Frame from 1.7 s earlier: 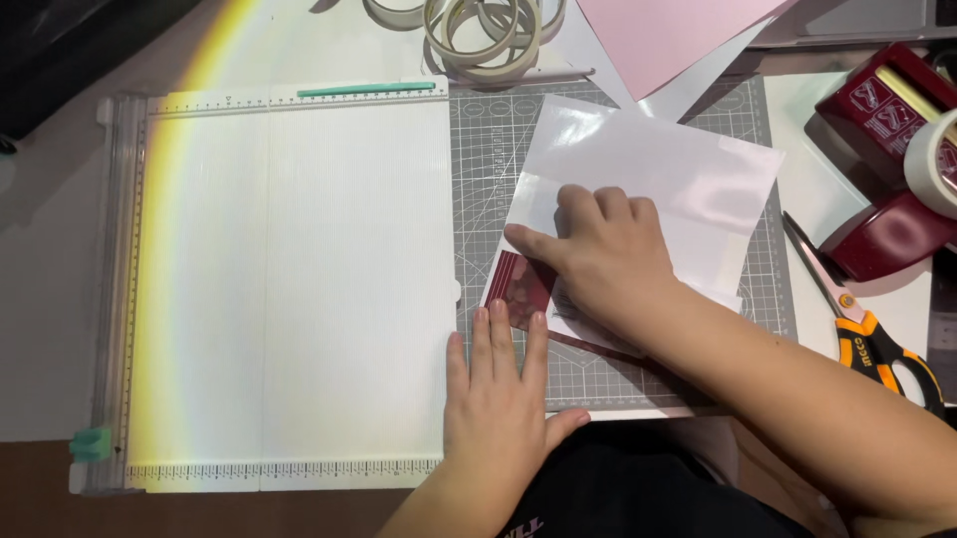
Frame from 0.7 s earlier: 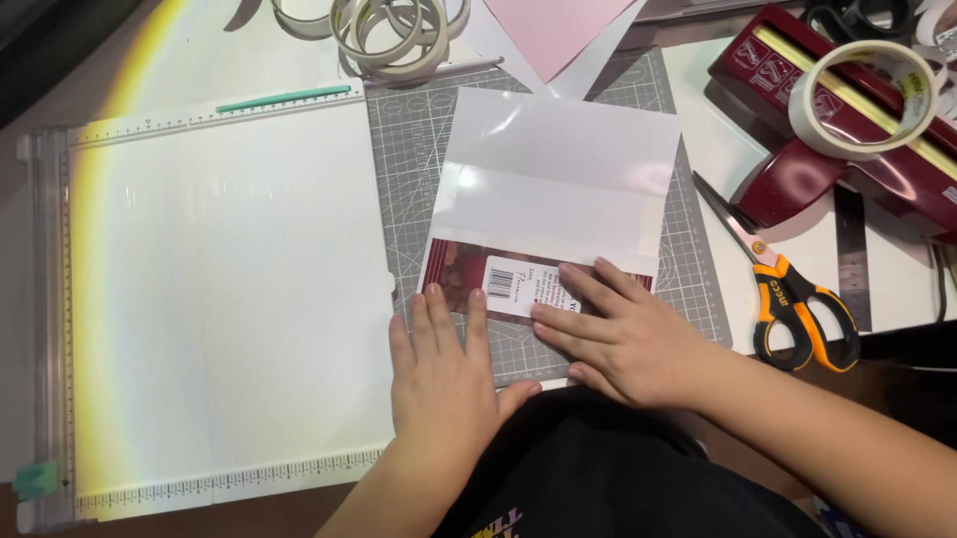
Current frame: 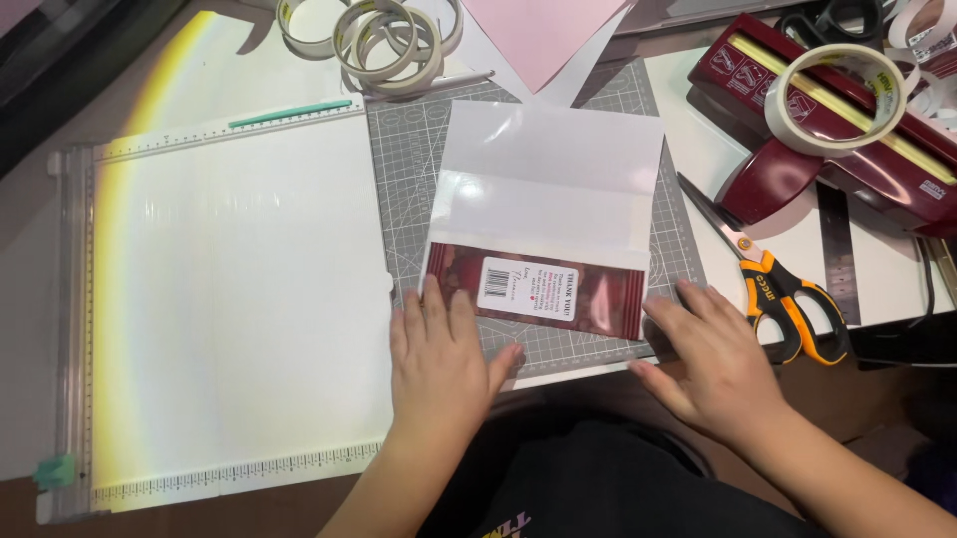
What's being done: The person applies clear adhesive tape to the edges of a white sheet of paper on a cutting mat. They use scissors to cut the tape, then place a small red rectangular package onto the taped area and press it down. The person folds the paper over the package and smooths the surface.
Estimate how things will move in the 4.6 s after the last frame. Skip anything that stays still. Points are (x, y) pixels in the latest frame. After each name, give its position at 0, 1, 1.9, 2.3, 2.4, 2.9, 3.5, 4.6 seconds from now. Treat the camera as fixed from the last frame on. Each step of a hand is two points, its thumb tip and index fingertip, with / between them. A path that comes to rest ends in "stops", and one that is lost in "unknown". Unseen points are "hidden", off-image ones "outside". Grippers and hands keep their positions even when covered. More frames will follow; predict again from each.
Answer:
white glossy wrapper sheet with red printed flap: (544, 218) (513, 209) (510, 211) (509, 206) (509, 208) stops
left hand: (520, 349)/(456, 294) (526, 369)/(455, 287) (644, 344)/(580, 253) (568, 355)/(496, 278) (553, 358)/(476, 287) (511, 352)/(467, 290) (520, 347)/(462, 290) (562, 348)/(499, 283)
right hand: (633, 361)/(650, 310) (497, 368)/(501, 263) (596, 304)/(620, 214) (588, 307)/(621, 213) (587, 306)/(621, 214) (467, 391)/(470, 263) (494, 428)/(477, 287) (612, 343)/(628, 244)

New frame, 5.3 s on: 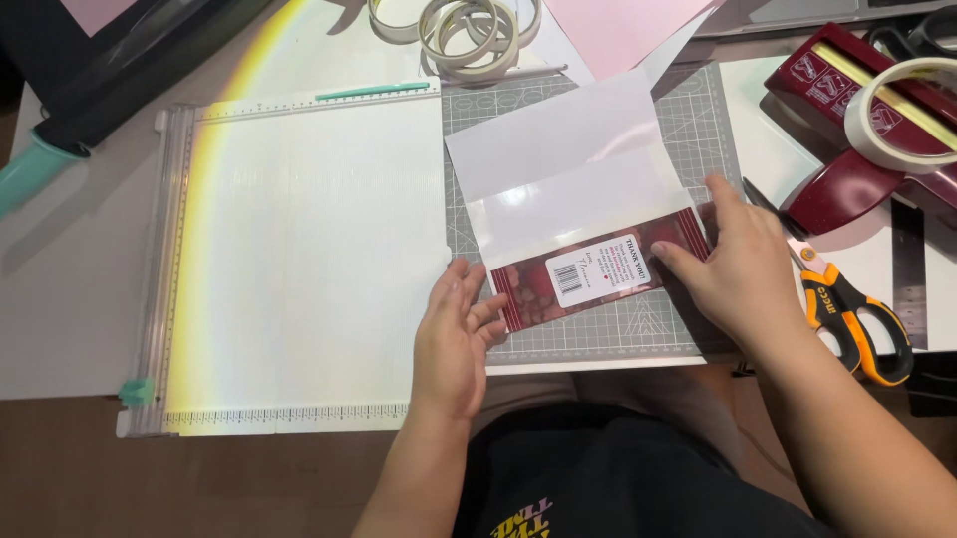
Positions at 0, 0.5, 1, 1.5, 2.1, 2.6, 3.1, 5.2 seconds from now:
white glossy wrapper sheet with red printed flap: (576, 206) (587, 223) (597, 207) (598, 214) (598, 212) (599, 209) (600, 211) (620, 248)
left hand: (452, 282)/(462, 260) (552, 318)/(495, 260) (539, 307)/(535, 289) (538, 307)/(539, 296) (542, 313)/(541, 295) (550, 317)/(545, 291) (554, 319)/(546, 292) (507, 202)/(513, 182)
right hand: (661, 249)/(710, 175) (704, 231)/(732, 191) (562, 326)/(556, 305) (542, 287)/(537, 280) (545, 288)/(543, 285) (553, 292)/(547, 286) (556, 291)/(551, 285) unknown

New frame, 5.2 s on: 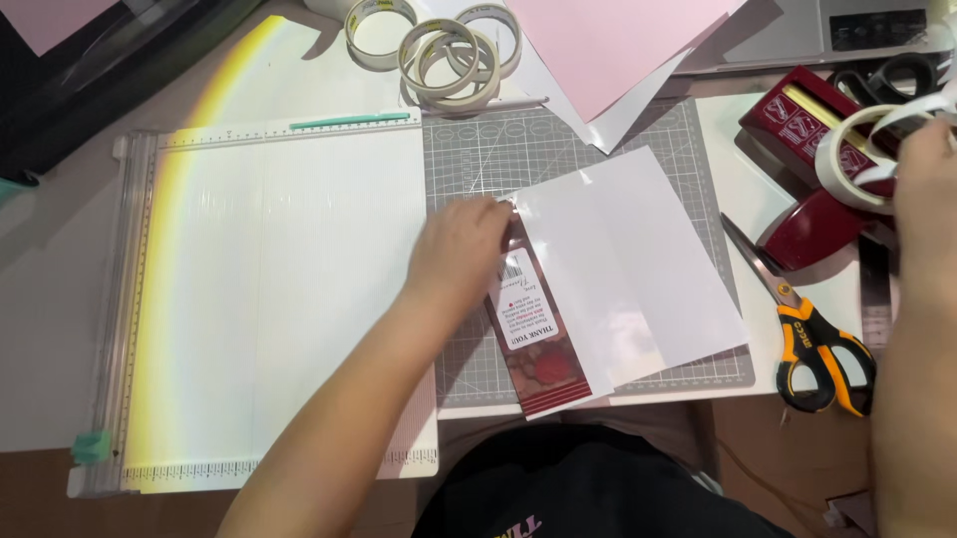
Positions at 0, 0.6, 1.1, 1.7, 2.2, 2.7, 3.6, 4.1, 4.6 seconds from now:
white glossy wrapper sheet with red printed flap: (610, 281) (600, 271) (585, 255) (564, 286) (569, 287) (602, 262) (605, 237) (610, 233) (613, 237)
left hand: (495, 234)/(502, 213) (513, 241)/(501, 204) (478, 209)/(483, 193) (477, 209)/(495, 191) (484, 211)/(493, 203) (500, 235)/(505, 197) (508, 212)/(513, 193) (515, 248)/(513, 184) (519, 306)/(513, 181)

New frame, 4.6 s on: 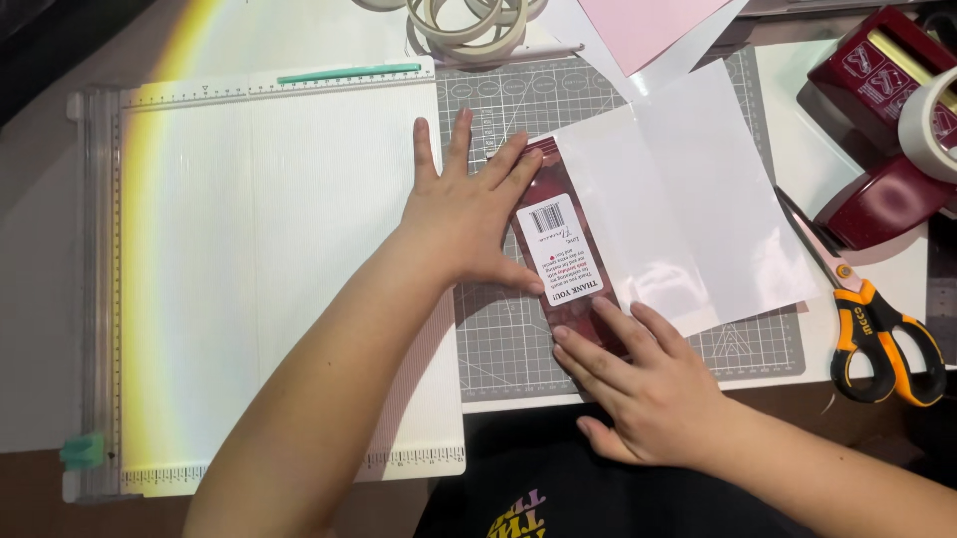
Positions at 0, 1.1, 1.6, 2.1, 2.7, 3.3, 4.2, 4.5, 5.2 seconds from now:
white glossy wrapper sheet with red printed flap: (658, 217) (654, 218) (659, 214) (653, 224) (655, 214) (638, 211) (668, 219) (661, 218) (656, 212)
left hand: (546, 294)/(538, 148) (514, 135)/(513, 70) (520, 178)/(553, 163) (537, 208)/(545, 159) (556, 209)/(541, 153) (545, 201)/(538, 156) (596, 330)/(551, 168) stops
right hand: (577, 417)/(555, 346) (512, 253)/(523, 158) (479, 319)/(520, 197) (468, 375)/(506, 244) (497, 500)/(490, 367) (563, 484)/(544, 421) (619, 425)/(615, 404) (603, 408)/(610, 394) (577, 428)/(589, 421)

